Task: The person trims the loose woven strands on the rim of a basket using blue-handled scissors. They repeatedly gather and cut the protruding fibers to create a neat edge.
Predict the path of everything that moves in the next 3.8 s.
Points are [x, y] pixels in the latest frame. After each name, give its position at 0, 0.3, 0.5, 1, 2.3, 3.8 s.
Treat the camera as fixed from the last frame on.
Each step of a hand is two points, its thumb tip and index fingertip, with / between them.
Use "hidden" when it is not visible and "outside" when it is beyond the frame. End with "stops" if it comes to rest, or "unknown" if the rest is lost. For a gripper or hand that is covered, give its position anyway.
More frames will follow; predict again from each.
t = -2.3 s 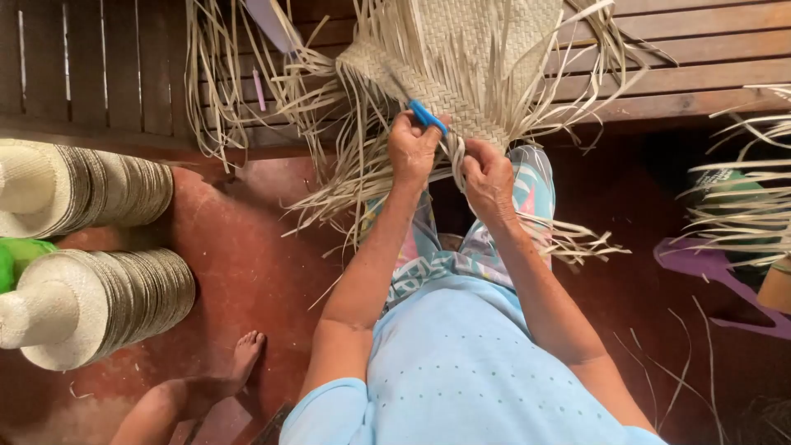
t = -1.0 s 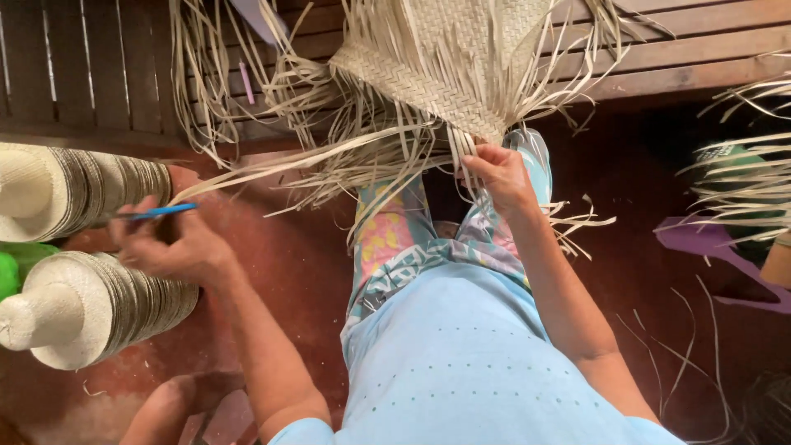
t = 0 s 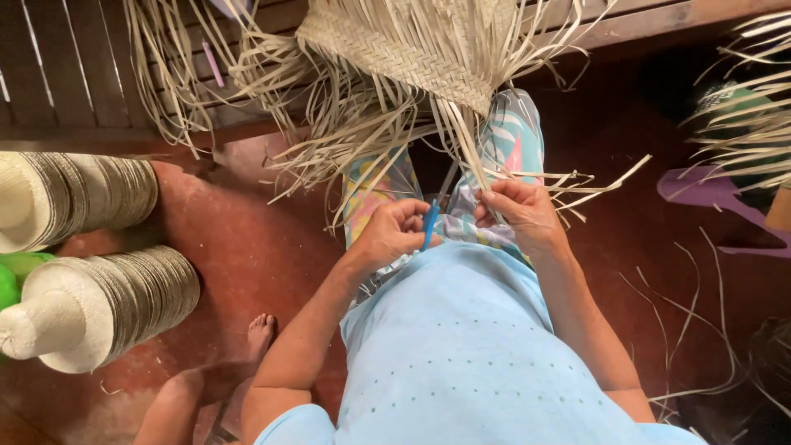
blue-handled scissors: [434, 213] [431, 232] [438, 233] [458, 232] [456, 228] [465, 220]
woven straw basket: [414, 43] [415, 43] [416, 47] [415, 51] [417, 55] [421, 59]
left hand: [441, 244]/[435, 217] [434, 264]/[441, 234] [439, 270]/[446, 243] [455, 265]/[445, 249] [454, 263]/[439, 248] [466, 261]/[454, 234]
right hand: [481, 194]/[478, 193] [481, 200]/[479, 199] [487, 209]/[481, 209] [497, 203]/[485, 217] [490, 204]/[482, 210] [484, 203]/[480, 208]

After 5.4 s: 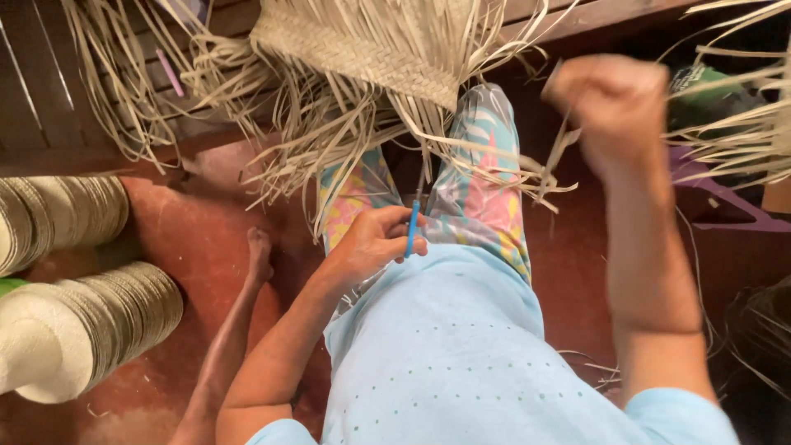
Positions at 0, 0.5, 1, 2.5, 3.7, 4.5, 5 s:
blue-handled scissors: [415, 213] [363, 185] [339, 177] [396, 88] [403, 244] [422, 245] [425, 247]
woven straw basket: [377, 40] [377, 40] [377, 40] [383, 57] [388, 72] [395, 73] [398, 72]
bunch of straw strands: hidden hidden hidden [431, 174] [460, 221] [447, 225] [449, 221]
left hand: [425, 249]/[426, 226] [386, 214]/[384, 188] [369, 200]/[364, 175] [420, 111]/[401, 100] [400, 284]/[389, 268] [420, 281]/[413, 268] [412, 275]/[416, 271]

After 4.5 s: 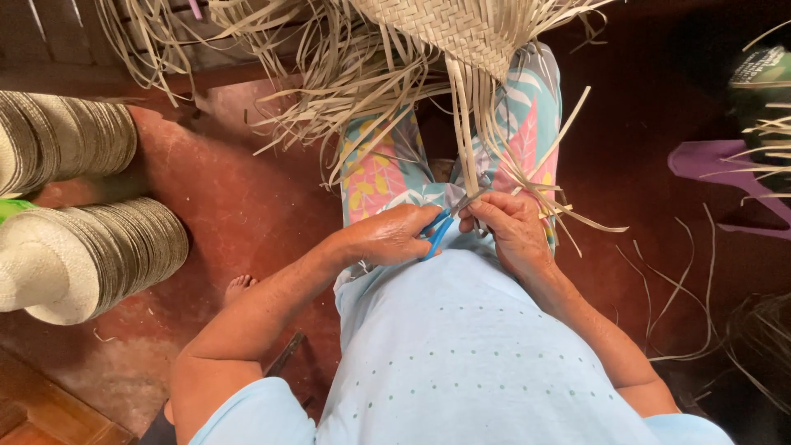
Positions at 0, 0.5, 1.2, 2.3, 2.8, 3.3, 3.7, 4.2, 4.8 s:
blue-handled scissors: [445, 218] [446, 219] [449, 220] [408, 174] [368, 155] [384, 116] [433, 79] [426, 57] [419, 47]
woven straw basket: [442, 22] [445, 22] [442, 28] outside outside outside [423, 0] stops
bunch of straw strands: [476, 200] [480, 198] [486, 199] [675, 54] hidden hidden hidden hidden hidden
left hand: [439, 254]/[432, 239] [430, 245]/[433, 242] [434, 243]/[434, 241] [414, 212]/[411, 187] [386, 187]/[377, 140] [413, 130]/[387, 95] [461, 89]/[418, 61] [443, 91]/[412, 49] [438, 87]/[411, 47]
right hand: [468, 200]/[464, 207] [469, 199]/[462, 206] [470, 206]/[464, 213] [676, 26]/[680, 35] unknown

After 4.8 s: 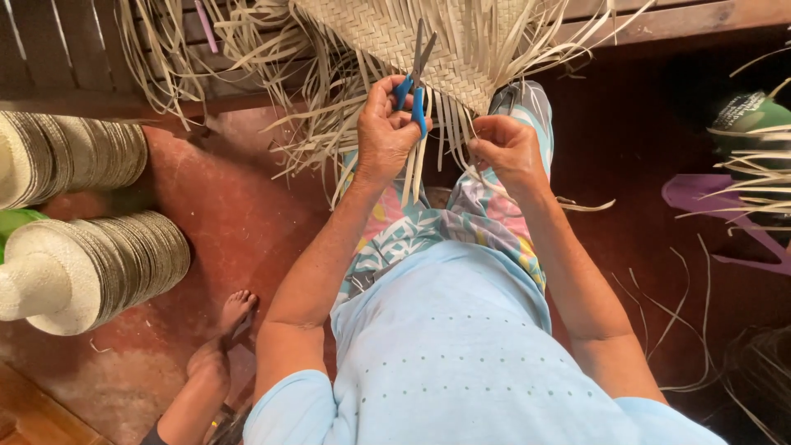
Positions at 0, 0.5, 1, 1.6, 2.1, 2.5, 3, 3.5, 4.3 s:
blue-handled scissors: [414, 84] [413, 83] [413, 85] [416, 90] [383, 145] [420, 164] [450, 153] [445, 153] [428, 238]
left hand: [430, 121]/[406, 83] [432, 120]/[407, 83] [429, 121]/[407, 86] [431, 124]/[411, 92] [404, 177]/[392, 147] [444, 190]/[427, 166] [472, 177]/[453, 162] [466, 176]/[450, 161] [424, 271]/[418, 259]
right hand: [470, 141]/[469, 129] [470, 138]/[469, 140] [457, 134]/[457, 140] [466, 174]/[463, 181] [483, 214]/[482, 217] [471, 220]/[467, 222] [512, 204]/[518, 190] [467, 213]/[466, 210] [467, 222]/[463, 220]

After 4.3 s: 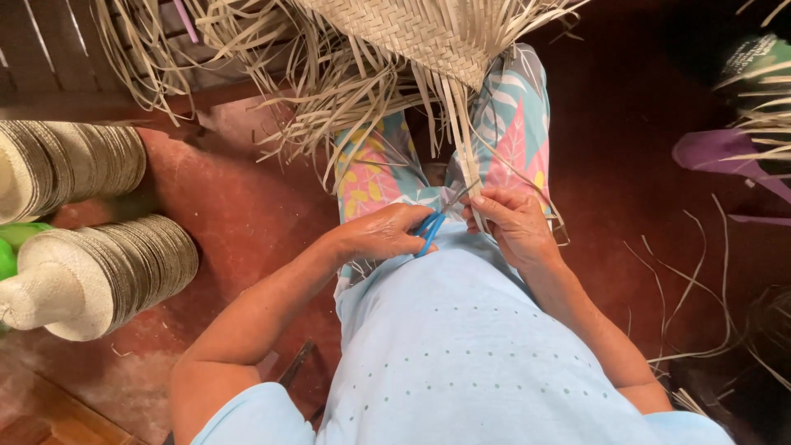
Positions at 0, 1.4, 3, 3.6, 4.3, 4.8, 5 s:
blue-handled scissors: [436, 219] [446, 221] [358, 117] [387, 46] outside [291, 47] [276, 41]
woven straw basket: [408, 27] [419, 34] outside outside outside outside outside
left hand: [435, 252]/[428, 240] [453, 250]/[433, 241] [392, 133]/[363, 99] [418, 44]/[381, 45] outside [330, 52]/[302, 45] [323, 47]/[290, 39]
right hand: [474, 198]/[469, 196] [468, 196]/[465, 197] outside [457, 97]/[462, 84] outside outside outside

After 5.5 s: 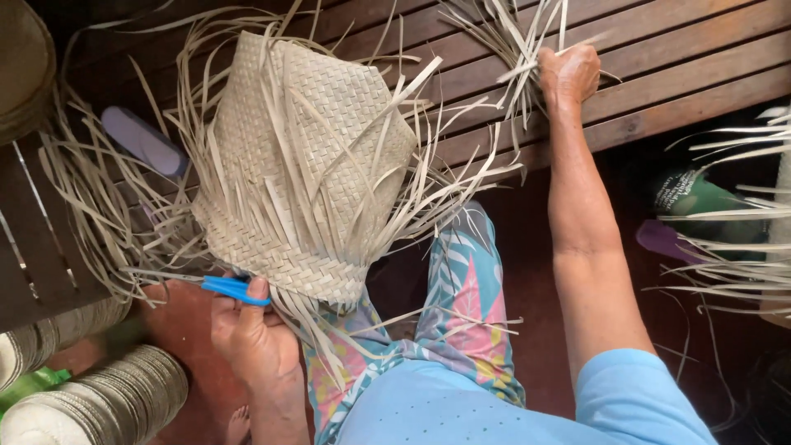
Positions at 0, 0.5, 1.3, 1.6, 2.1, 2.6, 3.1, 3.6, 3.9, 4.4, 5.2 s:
blue-handled scissors: [214, 284] [219, 278] [227, 267] [280, 147] [179, 294] [265, 265] [247, 253] [203, 293] [319, 245] [319, 225] [305, 239]
woven straw basket: [305, 167] [304, 162] [306, 162] [315, 143] [323, 277] [300, 210] [292, 209] [269, 218] [273, 250] [299, 250] [328, 222]
pile of straw offcuts: [525, 52] [526, 48] [615, 37] [587, 99] stops
left hand: [260, 282]/[234, 267] [265, 278]/[239, 263] [273, 266]/[241, 249] [334, 162]/[292, 148] [253, 309]/[216, 281] [296, 268]/[282, 268] [274, 256]/[262, 248] [239, 295]/[203, 297] [307, 256]/[272, 242] [321, 241]/[293, 223] [302, 258]/[281, 236]
right hand: [551, 56]/[555, 64] [544, 17]/[566, 40] [601, 41]/[636, 15] [424, 234]/[421, 217] [456, 215]/[458, 187] [464, 244]/[458, 198] [372, 247]/[374, 236] [325, 252]/[338, 246] [337, 284]/[361, 289] [529, 369]/[515, 354] [413, 246]/[410, 235]

